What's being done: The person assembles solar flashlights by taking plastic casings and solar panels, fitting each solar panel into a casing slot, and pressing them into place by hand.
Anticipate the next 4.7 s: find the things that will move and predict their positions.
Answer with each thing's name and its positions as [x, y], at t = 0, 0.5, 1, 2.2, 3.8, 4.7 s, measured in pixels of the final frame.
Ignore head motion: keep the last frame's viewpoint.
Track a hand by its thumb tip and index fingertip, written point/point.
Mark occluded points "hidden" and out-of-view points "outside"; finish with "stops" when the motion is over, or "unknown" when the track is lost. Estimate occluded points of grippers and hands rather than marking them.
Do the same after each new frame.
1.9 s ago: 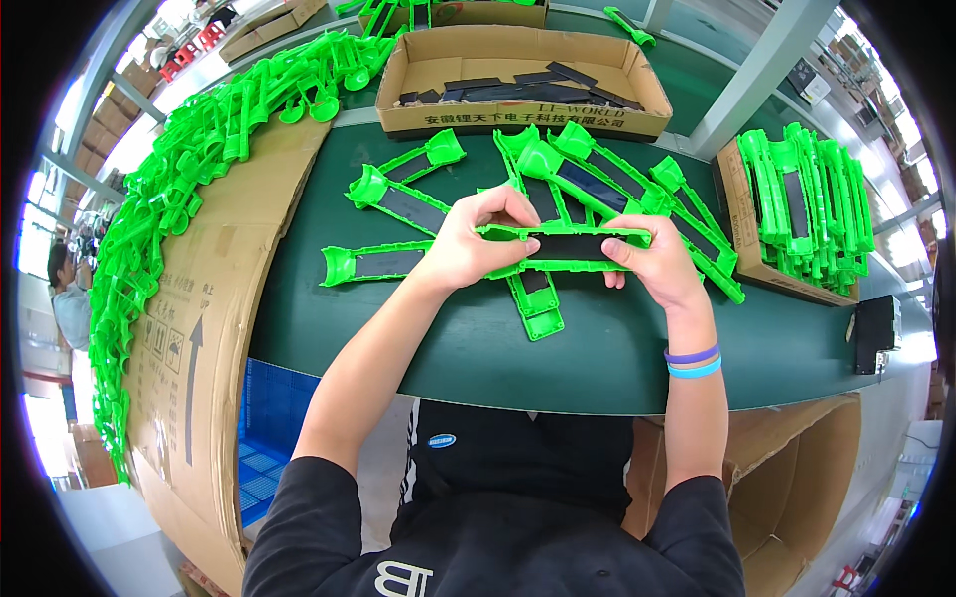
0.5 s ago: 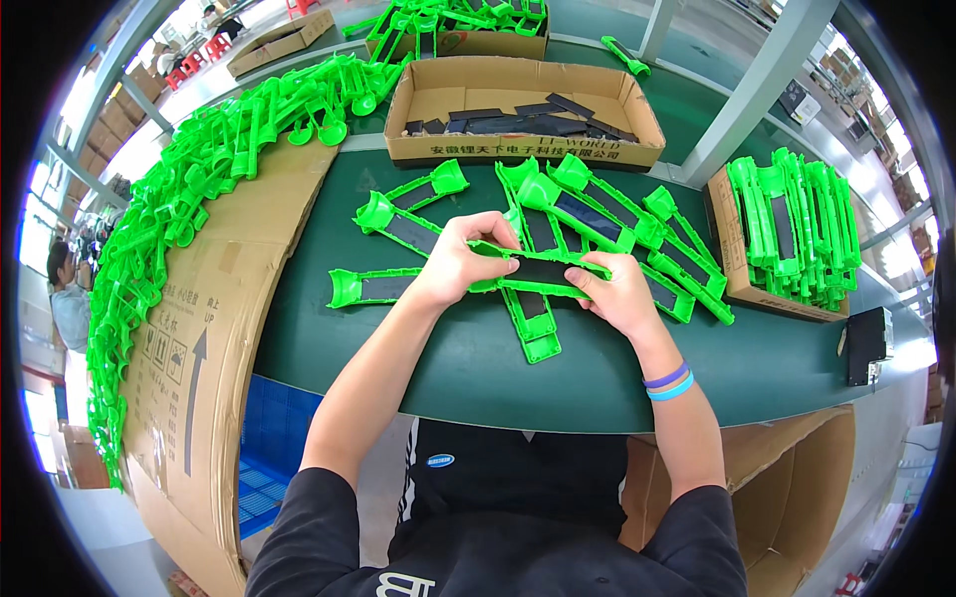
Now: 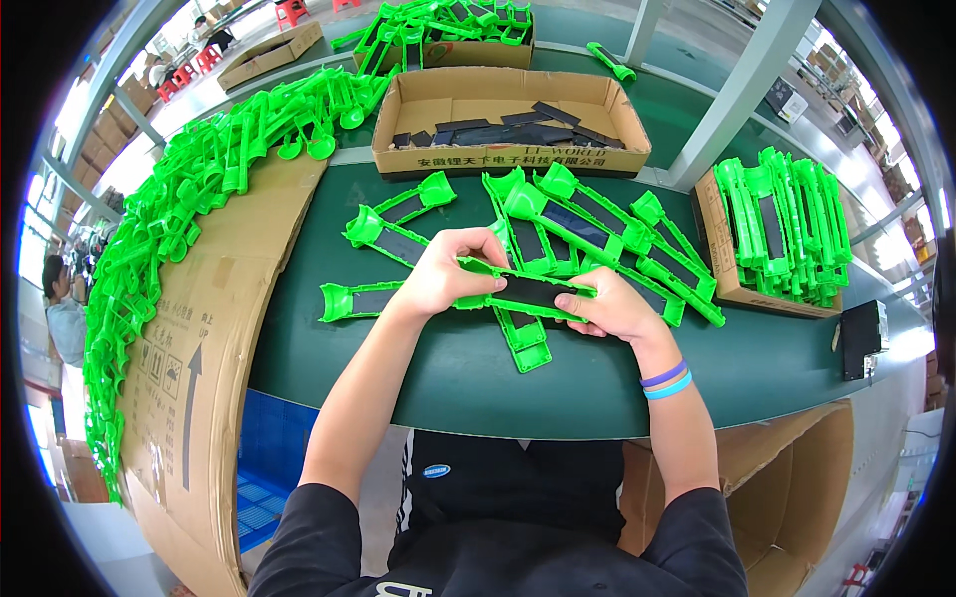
green plastic flashlight casing: [523, 293] [520, 284] [523, 289] [535, 259] stops
black solar panel: [530, 293] [524, 284] [529, 289] [544, 255] [547, 270] [546, 264]
left hand: [502, 287]/[498, 273] [496, 279]/[489, 268] [500, 280]/[490, 270] [511, 266]/[498, 253] [513, 273]/[507, 258] [508, 270]/[494, 255]
right hand: [553, 300]/[560, 311] [545, 289]/[553, 302] [556, 287]/[553, 300] [580, 262]/[591, 253] [573, 274]/[574, 268] [585, 261]/[598, 263]

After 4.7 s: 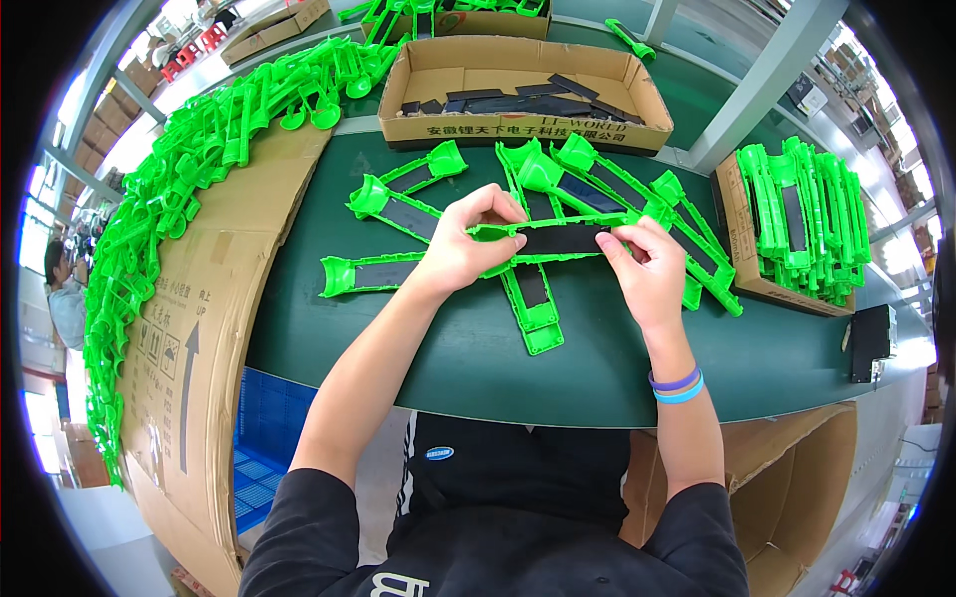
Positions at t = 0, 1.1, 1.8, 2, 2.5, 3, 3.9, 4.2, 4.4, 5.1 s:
green plastic flashlight casing: [553, 240] [549, 243] [549, 263] [541, 260] [544, 264] [535, 260] [540, 260] [544, 256] [547, 257] [543, 230]
black solar panel: [562, 239] [559, 240] [553, 263] [547, 260] [548, 264] [538, 260] [545, 262] [551, 257] [552, 256] [553, 233]
left hand: [522, 244]/[507, 228] [518, 243]/[505, 227] [522, 262]/[514, 247] [517, 256]/[510, 242] [517, 262]/[512, 247] [510, 255]/[506, 241] [516, 257]/[510, 246] [521, 253]/[513, 241] [524, 256]/[515, 242] [490, 201]/[499, 190]
right hand: [603, 238]/[616, 241] [617, 231]/[628, 205] [580, 264]/[584, 270] [573, 260]/[579, 268] [572, 265]/[585, 278] [564, 261]/[577, 273] [568, 263]/[576, 266] [580, 259]/[586, 256] [580, 256]/[586, 254] [604, 252]/[586, 226]

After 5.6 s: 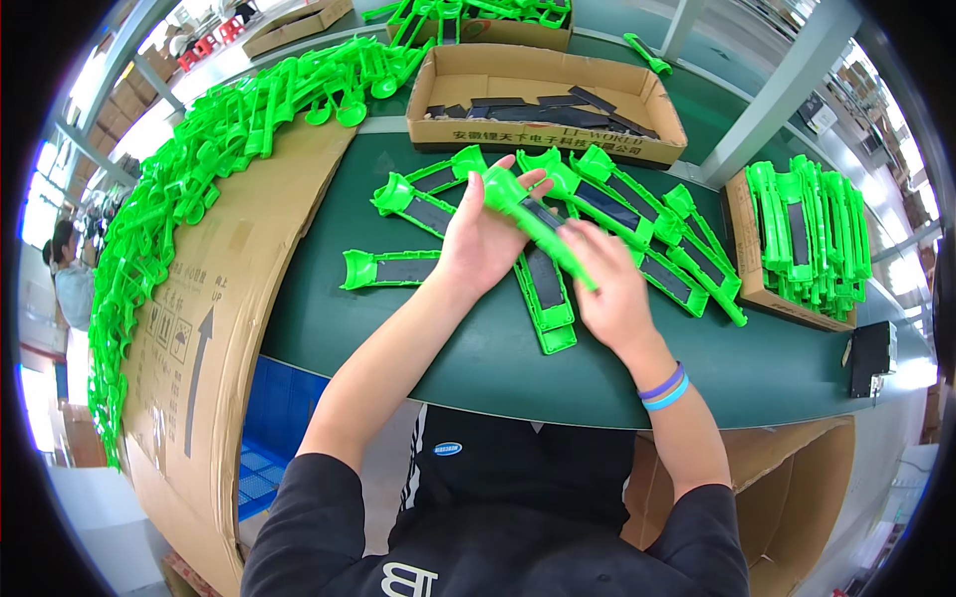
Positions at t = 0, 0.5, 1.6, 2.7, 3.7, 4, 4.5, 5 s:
green plastic flashlight casing: [538, 227] [542, 282] [537, 277] [551, 230] [560, 205] [513, 215] stops
black solar panel: [544, 221] [548, 294] [543, 292] [565, 236] [565, 208] [518, 224] stops
left hand: [469, 169]/[519, 162] [491, 191]/[548, 206] [494, 186]/[562, 183] [465, 174]/[528, 155] [476, 179]/[489, 159] [496, 187]/[510, 185] [241, 183]/[243, 164] [141, 348]/[124, 339]
right hand: [584, 276]/[565, 229] [544, 290]/[538, 278] [562, 279]/[544, 284] [571, 275]/[583, 236] [605, 263]/[591, 237] [616, 251]/[605, 236] [608, 256]/[600, 253] [611, 247]/[604, 246]

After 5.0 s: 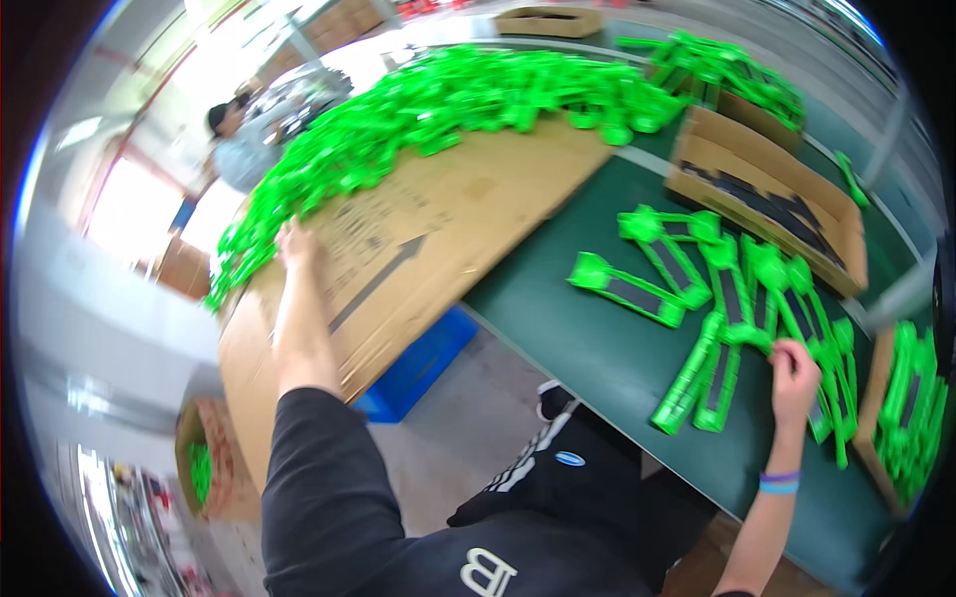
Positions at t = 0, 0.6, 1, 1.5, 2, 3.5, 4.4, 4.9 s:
green plastic flashlight casing: hidden [359, 175] [381, 169] [679, 133] [830, 313] [711, 253] [723, 241] [756, 297]
black solar panel: hidden hidden hidden hidden hidden [824, 244] [828, 324] [811, 326]
left hand: [308, 231]/[293, 216] [391, 187]/[382, 174] [405, 178]/[401, 179] [678, 189]/[684, 190] [764, 333]/[786, 288] [702, 209]/[724, 231] [735, 246]/[718, 211] [752, 285]/[743, 264]
right hand: [783, 350]/[778, 347] [796, 351]/[791, 349] [781, 345]/[776, 342] [770, 353]/[766, 347] [818, 343]/[814, 333] [831, 258]/[831, 253] [813, 351]/[827, 337] [824, 339]/[830, 336]

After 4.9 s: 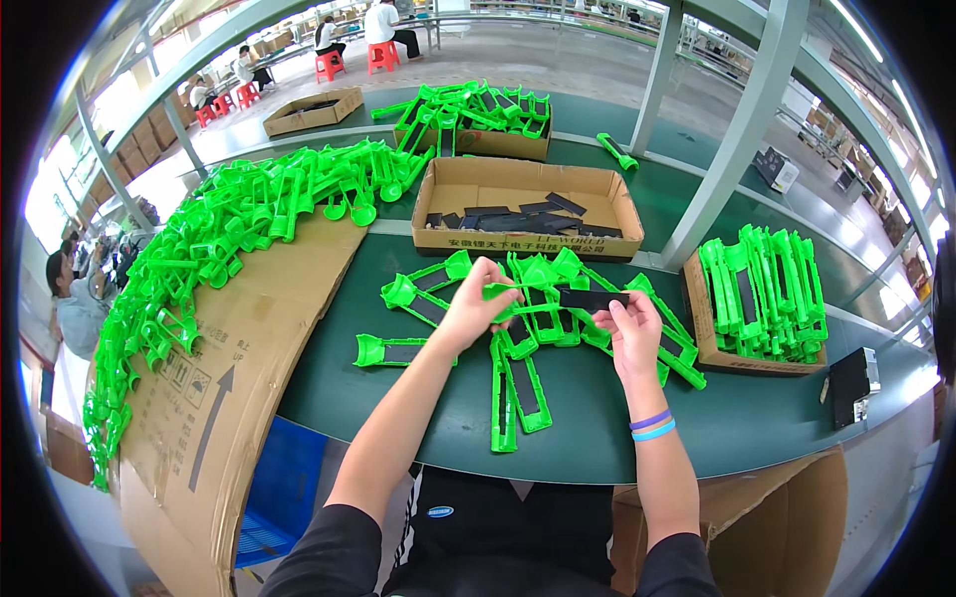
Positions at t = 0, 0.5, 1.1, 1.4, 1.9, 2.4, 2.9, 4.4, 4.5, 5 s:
green plastic flashlight casing: [526, 303] [547, 310] [550, 319] [558, 318] [559, 321] [564, 324] [557, 340] [522, 360] [521, 358] [534, 310]
black solar panel: [593, 300] [562, 313] [557, 316] [564, 314] [563, 318] [570, 322] [560, 340] [526, 372] [525, 368] [540, 312]
left hand: [517, 296]/[501, 282] [523, 294]/[523, 300] [514, 298]/[520, 306] [510, 303]/[523, 311] [515, 311]/[521, 317] [537, 330]/[528, 316] [532, 338]/[528, 328] [497, 293]/[520, 304] [498, 291]/[518, 301] [470, 263]/[493, 248]
right hand: [612, 303]/[618, 297] [585, 313]/[586, 311] [577, 320]/[588, 310] [590, 314]/[598, 310] [592, 322]/[605, 317] [599, 311]/[621, 281] [580, 338]/[586, 344] [516, 371]/[520, 359] [516, 369]/[518, 361] [552, 341]/[562, 313]

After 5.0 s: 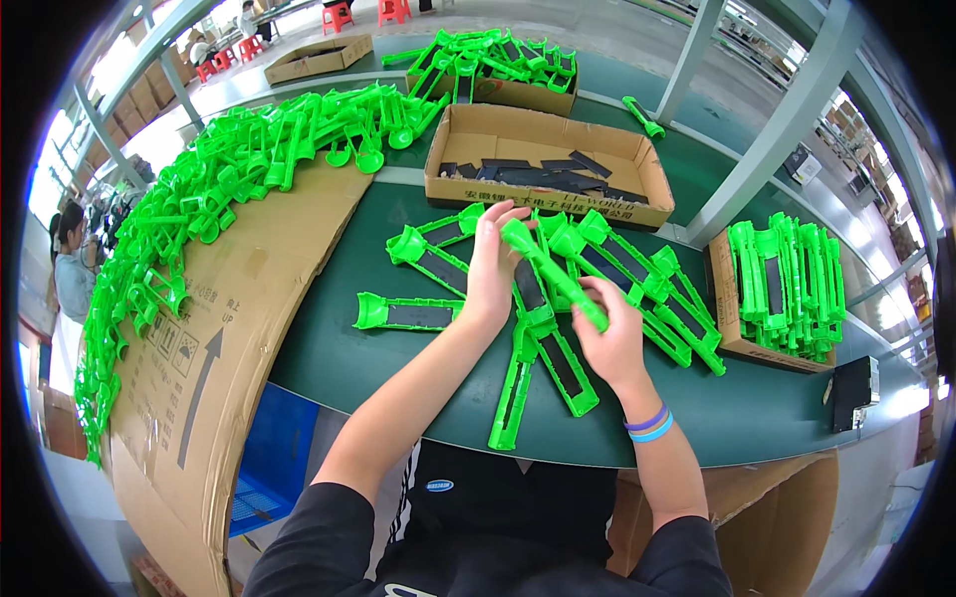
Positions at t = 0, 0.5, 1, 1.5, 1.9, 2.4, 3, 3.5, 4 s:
green plastic flashlight casing: [556, 276] [596, 332] [596, 332] [596, 332] [596, 332] [596, 332] [596, 332] [596, 332] hidden
black solar panel: [563, 279] [611, 278] [611, 278] hidden hidden hidden hidden hidden hidden
small bunch of black solar panels: hidden hidden [465, 171] [461, 150] [573, 237] [588, 282] [589, 291] [604, 287] [609, 282]
left hand: [489, 220]/[513, 204] [535, 288]/[540, 284] [458, 162]/[454, 154] [461, 131]/[457, 130] [564, 209]/[558, 205] [720, 547]/[749, 540] unknown
right hand: [572, 311]/[585, 281] [603, 288]/[604, 285] [553, 314]/[554, 313] [574, 290]/[577, 290] [583, 283]/[595, 252] [591, 272]/[585, 268] [588, 277]/[578, 277] [583, 273]/[574, 271] [613, 265]/[607, 262]

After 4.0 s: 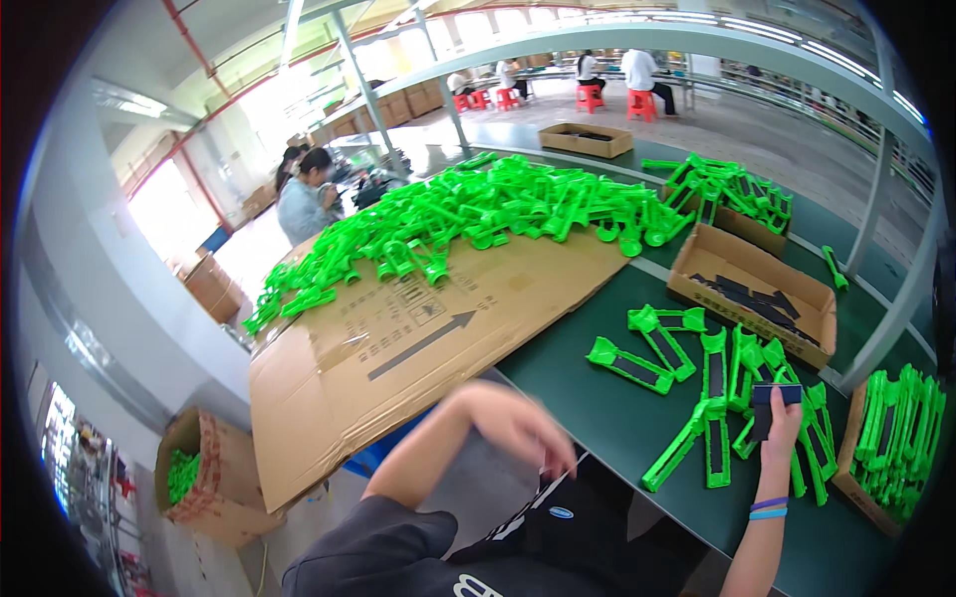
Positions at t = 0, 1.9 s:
small bunch of black solar panels: [771, 404] [746, 386]
left hand: [547, 455]/[571, 460] [588, 308]/[617, 296]
right hand: [778, 390]/[775, 388] [744, 380]/[743, 379]

